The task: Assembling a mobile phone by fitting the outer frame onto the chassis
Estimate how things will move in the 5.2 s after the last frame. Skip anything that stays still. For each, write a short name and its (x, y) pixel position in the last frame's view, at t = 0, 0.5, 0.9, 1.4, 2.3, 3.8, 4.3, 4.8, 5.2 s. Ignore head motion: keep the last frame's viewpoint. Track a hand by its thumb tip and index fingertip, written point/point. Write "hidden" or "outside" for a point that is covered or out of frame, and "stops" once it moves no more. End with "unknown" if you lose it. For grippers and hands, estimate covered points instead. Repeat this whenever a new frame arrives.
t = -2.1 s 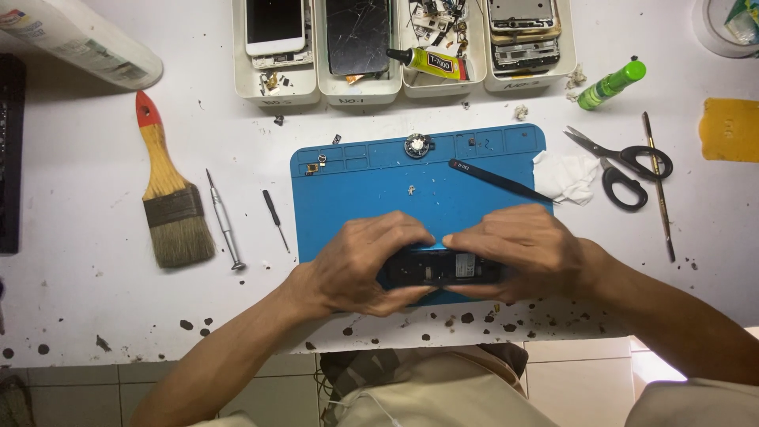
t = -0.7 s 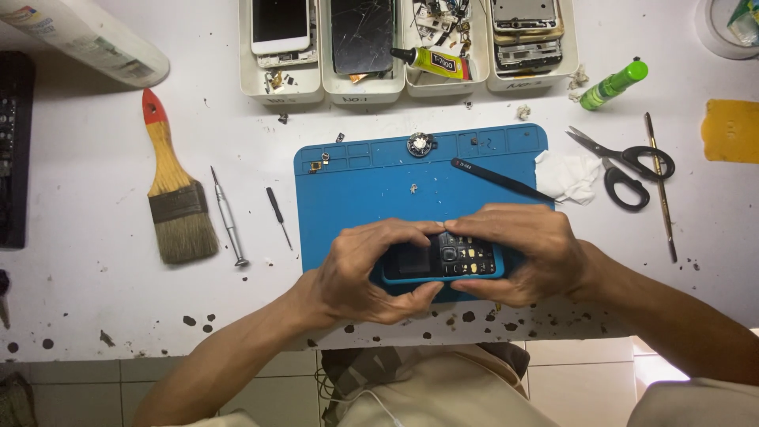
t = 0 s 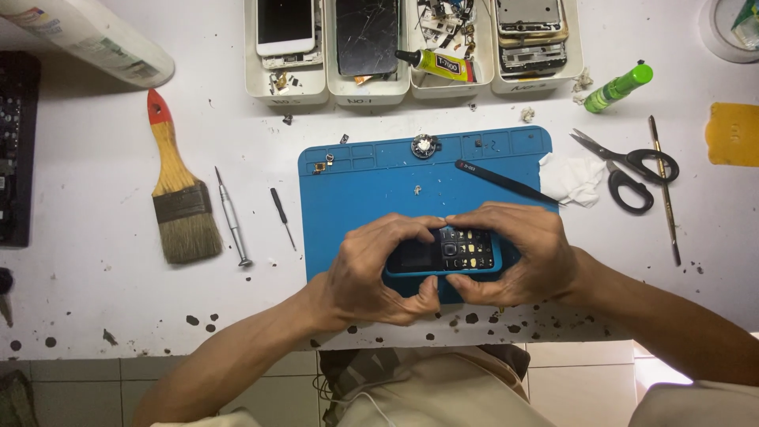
blue plastic phone frame: (457, 272) (464, 274) (460, 285) (466, 281) (461, 222) (454, 217) (453, 218) (452, 226) (449, 228)
left hand: (440, 271)/(434, 236) (440, 274)/(433, 239) (445, 287)/(423, 262) (447, 285)/(428, 264) (427, 238)/(435, 214) (420, 235)/(430, 208) (421, 237)/(431, 207) (436, 260)/(437, 211) (430, 253)/(434, 216)
right hand: (450, 279)/(450, 223) (454, 274)/(460, 228) (451, 283)/(457, 236) (455, 287)/(458, 231) (473, 275)/(446, 199) (484, 216)/(459, 209) (482, 218)/(459, 216) (482, 222)/(456, 219) (479, 228)/(457, 219)

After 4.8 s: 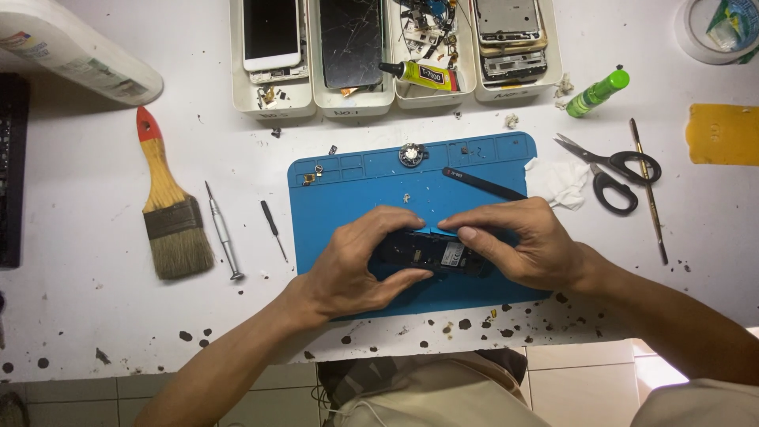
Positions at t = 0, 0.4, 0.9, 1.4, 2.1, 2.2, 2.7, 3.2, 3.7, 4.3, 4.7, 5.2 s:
black keypad phone chassis: (432, 253) (429, 250) (430, 251) (431, 240) (427, 251) (427, 251) (418, 238) (421, 219) (423, 220) (425, 223) (427, 224) (419, 233)
blue plastic phone frame: (440, 232) (438, 235) (440, 231) (440, 223) (426, 243) (426, 243) (437, 233) (430, 193) (428, 194) (431, 199) (434, 202) (432, 215)
left hand: (426, 266)/(425, 218) (421, 260)/(422, 223) (424, 267)/(419, 221) (414, 252)/(416, 212) (412, 249)/(420, 231) (411, 248)/(418, 231) (405, 234)/(397, 215) (412, 236)/(397, 217) (419, 234)/(418, 234) (426, 233)/(426, 233) (428, 235)/(428, 231) (410, 238)/(414, 236)
right hand: (470, 228)/(444, 225) (467, 234)/(445, 225) (469, 230)/(446, 219) (453, 270)/(440, 217) (443, 249)/(434, 241) (444, 248)/(435, 240) (453, 260)/(439, 218) (456, 233)/(449, 188) (453, 235)/(453, 171) (457, 229)/(458, 160) (459, 233)/(456, 175) (475, 232)/(454, 195)

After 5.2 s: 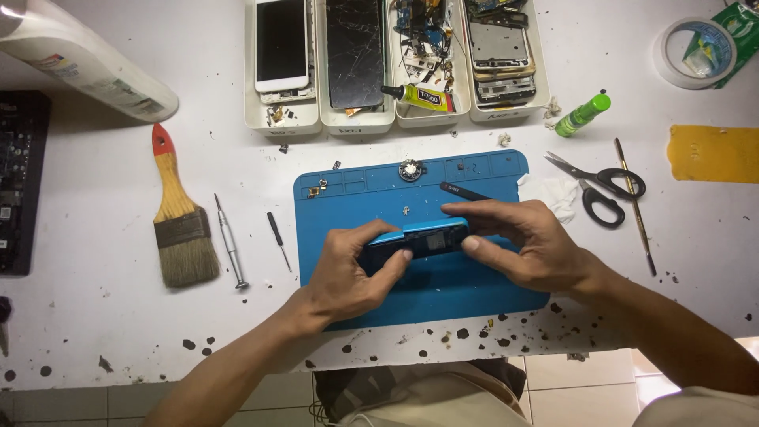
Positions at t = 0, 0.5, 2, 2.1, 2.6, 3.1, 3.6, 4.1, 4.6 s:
black keypad phone chassis: (417, 243) (415, 264) (419, 243) (416, 243) (406, 241) (399, 247) (398, 244) (404, 251) (400, 251)
blue plastic phone frame: (429, 225) (429, 253) (428, 251) (427, 255) (455, 243) (447, 248) (447, 244) (453, 254) (447, 249)
left hand: (408, 248)/(412, 246) (399, 260)/(408, 259) (396, 249)/(413, 244) (398, 249)/(411, 245) (408, 262)/(402, 193) (407, 247)/(399, 216) (408, 245)/(399, 215) (413, 251)/(407, 221) (409, 247)/(404, 219)
right hand: (470, 241)/(450, 207) (467, 258)/(440, 249) (464, 249)/(441, 239) (465, 258)/(448, 246) (457, 270)/(454, 224) (453, 277)/(453, 226) (434, 290)/(432, 210) (438, 273)/(430, 232) (436, 272)/(429, 225)

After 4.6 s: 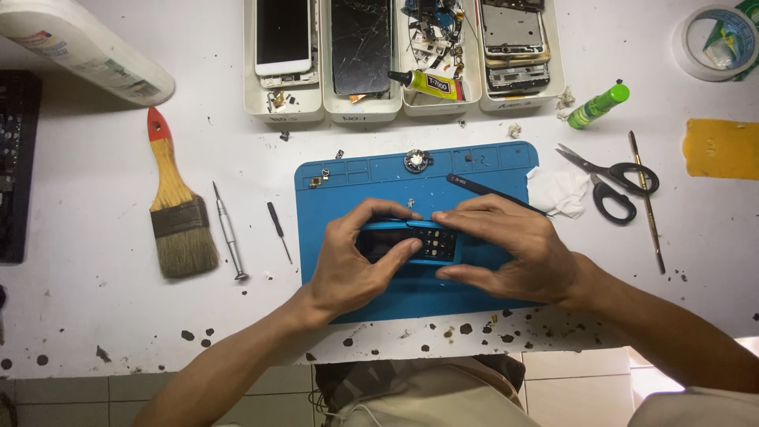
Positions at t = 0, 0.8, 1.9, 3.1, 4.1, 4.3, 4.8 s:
black keypad phone chassis: (407, 244) (413, 250) (411, 236) (418, 236) (436, 247) (416, 240) (404, 231)
blue plastic phone frame: (457, 244) (441, 238) (445, 245) (449, 243) (462, 258) (485, 269) (481, 246)
left hand: (417, 240)/(412, 212) (424, 247)/(420, 222) (423, 244)/(424, 227) (425, 244)/(429, 229) (427, 264)/(441, 271) (411, 249)/(421, 252) (417, 221)/(420, 214)
right hand: (443, 268)/(439, 218) (451, 247)/(446, 211) (451, 247)/(443, 211) (462, 248)/(453, 204) (451, 269)/(455, 244) (493, 265)/(495, 229) (472, 244)/(468, 212)

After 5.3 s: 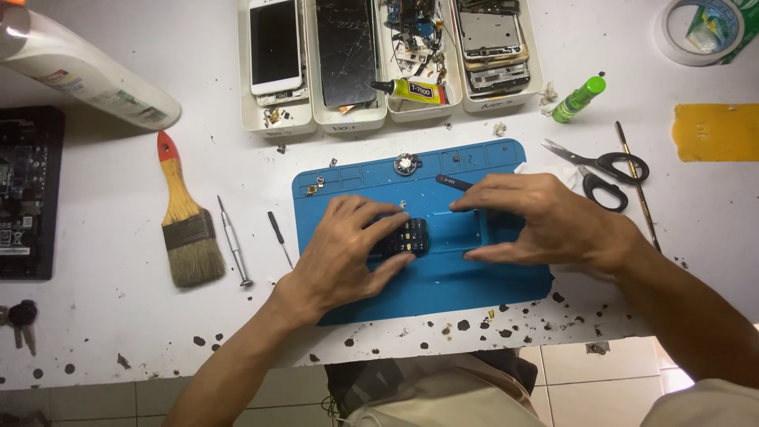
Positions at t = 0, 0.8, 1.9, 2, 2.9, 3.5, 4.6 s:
black keypad phone chassis: (396, 237) (392, 234) (379, 238) (383, 234) stops
blue plastic phone frame: (458, 231) (442, 239) (445, 271) (454, 254) (435, 274) stops
left hand: (412, 261)/(407, 216) (417, 259)/(419, 255) (383, 222)/(393, 224) (363, 204)/(369, 210) (408, 262)/(424, 263) (417, 277)/(429, 264) (419, 270)/(420, 263)
right hand: (472, 261)/(451, 209) (445, 265)/(436, 214) (442, 245)/(459, 282) (453, 228)/(466, 267) (446, 264)/(436, 264) (547, 242)/(540, 213) (430, 304)/(432, 295)

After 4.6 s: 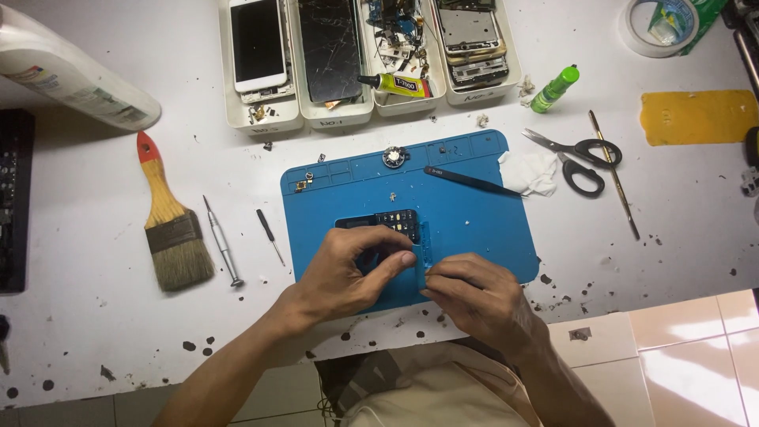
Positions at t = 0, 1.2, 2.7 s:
blue plastic phone frame: (425, 263) (405, 239) (418, 315)
yellow T-7000 glue tube: (402, 85) (410, 48) hidden
left hand: (414, 258)/(414, 251) (397, 251)/(411, 229) (369, 212)/(384, 211)
right hand: (424, 292)/(427, 282) (412, 55)/(399, 51) (439, 313)/(413, 311)

